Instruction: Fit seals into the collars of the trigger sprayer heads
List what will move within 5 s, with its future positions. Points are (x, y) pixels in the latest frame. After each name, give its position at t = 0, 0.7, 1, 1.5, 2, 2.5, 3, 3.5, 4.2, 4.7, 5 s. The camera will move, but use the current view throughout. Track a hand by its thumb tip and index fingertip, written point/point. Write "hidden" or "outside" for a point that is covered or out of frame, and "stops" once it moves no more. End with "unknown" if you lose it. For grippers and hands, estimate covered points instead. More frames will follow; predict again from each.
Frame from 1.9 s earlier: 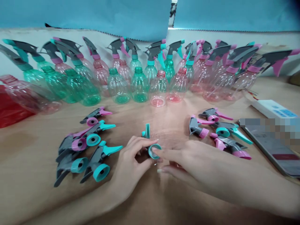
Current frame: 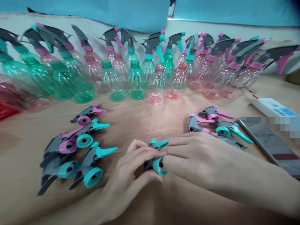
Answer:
grey and teal trigger sprayer head: (155, 160) (151, 152) (150, 150) stops
white ring seal: (161, 166) (156, 157) (154, 154) (153, 154) (157, 149) (155, 155) (156, 153) (156, 154) (155, 154) (155, 157) (154, 155)
left hand: (161, 171)/(167, 161) (157, 162)/(159, 157) (155, 160)/(157, 149) (152, 159)/(156, 149) (154, 162)/(158, 149) (154, 161)/(158, 148) (154, 161)/(159, 148) (154, 160)/(158, 149) (155, 160)/(158, 148) (155, 162)/(158, 150) (152, 161)/(156, 150)
right hand: (169, 163)/(169, 173) (171, 161)/(171, 171) (173, 163)/(173, 173) (164, 154)/(163, 162) (171, 150)/(163, 153) (168, 151)/(161, 158) (164, 155)/(160, 162) (173, 151)/(168, 160) (170, 153)/(164, 161) (169, 151)/(167, 160) (163, 155)/(168, 159)

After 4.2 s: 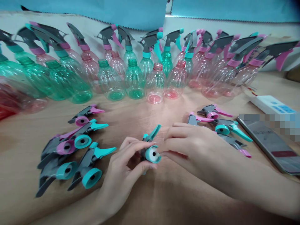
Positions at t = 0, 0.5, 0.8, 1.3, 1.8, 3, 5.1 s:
grey and teal trigger sprayer head: (149, 149) (149, 151) (149, 149) (149, 151) (148, 151) (157, 165) (198, 128)
white ring seal: (154, 154) (154, 156) (153, 154) (154, 157) (153, 155) (166, 175) hidden
left hand: (154, 160)/(157, 148) (154, 162)/(157, 150) (151, 160)/(155, 149) (153, 161)/(156, 151) (151, 163)/(154, 150) (164, 178)/(165, 166) (89, 186)/(99, 176)
right hand: (168, 152)/(163, 161) (168, 151)/(166, 160) (162, 154)/(167, 159) (168, 156)/(162, 162) (159, 155)/(155, 160) (180, 217)/(174, 168) (134, 177)/(133, 176)

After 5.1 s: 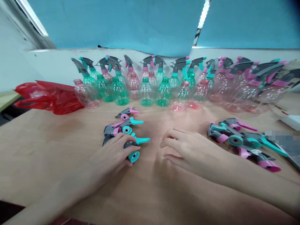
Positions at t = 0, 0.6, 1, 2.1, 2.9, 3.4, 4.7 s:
grey and teal trigger sprayer head: (131, 147) (176, 151) (178, 155) (170, 146) stops
white ring seal: hidden (182, 151) (183, 152) (176, 141) (177, 142) hidden (176, 141)
left hand: (134, 156)/(141, 151) (185, 158)/(185, 158) (183, 162)/(188, 146) (177, 150)/(181, 132) (174, 149)/(179, 135) (180, 151)/(181, 137) (178, 150)/(179, 140)
right hand: (168, 155)/(166, 156) (191, 148)/(196, 154) (193, 149)/(192, 158) (195, 149)/(176, 153) (190, 155)/(175, 156) unknown

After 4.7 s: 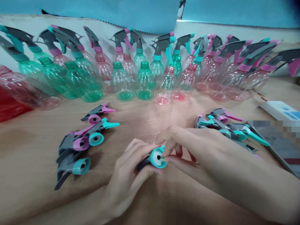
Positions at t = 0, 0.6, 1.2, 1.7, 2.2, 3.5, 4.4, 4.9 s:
grey and teal trigger sprayer head: (153, 159) (151, 158) (154, 163) (152, 163) (151, 162) (171, 141) (212, 146) hidden
white ring seal: (158, 157) (157, 154) (160, 161) (159, 162) hidden (176, 142) hidden hidden
left hand: (161, 167)/(162, 152) (160, 163)/(163, 149) (164, 171)/(161, 172) (162, 169)/(161, 166) (164, 167)/(162, 163) (177, 150)/(180, 138) (219, 155)/(218, 145) (90, 153)/(103, 146)
right hand: (174, 157)/(183, 165) (164, 157)/(169, 159) (176, 160)/(181, 171) (172, 164)/(171, 175) unknown

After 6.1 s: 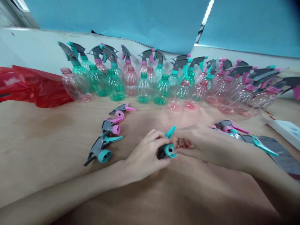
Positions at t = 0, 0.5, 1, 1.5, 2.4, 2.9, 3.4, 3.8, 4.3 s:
grey and teal trigger sprayer head: (165, 148) (174, 149) (168, 144) (168, 144) (165, 142) (163, 140) stops
white ring seal: (171, 151) (178, 152) hidden hidden hidden hidden (168, 139) stops
left hand: (170, 159)/(174, 152) (180, 156)/(180, 159) (168, 149)/(173, 156) (172, 148)/(172, 151) (167, 145)/(170, 146) (166, 144)/(169, 140) (166, 145)/(168, 133) (165, 146)/(170, 134) (165, 145)/(170, 135)
right hand: (179, 148)/(179, 153) (189, 147)/(193, 156) (185, 143)/(180, 152) (185, 147)/(186, 150) (183, 144)/(184, 145) (178, 140)/(180, 140) (181, 139)/(180, 149) (182, 142)/(180, 154) (184, 144)/(178, 150)

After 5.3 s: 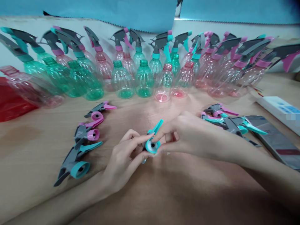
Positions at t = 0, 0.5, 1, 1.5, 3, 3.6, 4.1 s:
white ring seal: (152, 146) (153, 147) (154, 148) hidden (184, 142) (150, 140) (162, 145)
left hand: (149, 149)/(154, 137) (150, 151)/(155, 141) (153, 153)/(157, 147) (154, 154)/(158, 147) (151, 152)/(155, 139) (149, 151)/(152, 136) (151, 152)/(152, 137)
right hand: (161, 149)/(156, 149) (156, 152)/(154, 147) (162, 154)/(154, 157) (165, 147)/(163, 156) (197, 129)/(188, 138) (161, 143)/(159, 149) (166, 140)/(166, 148)

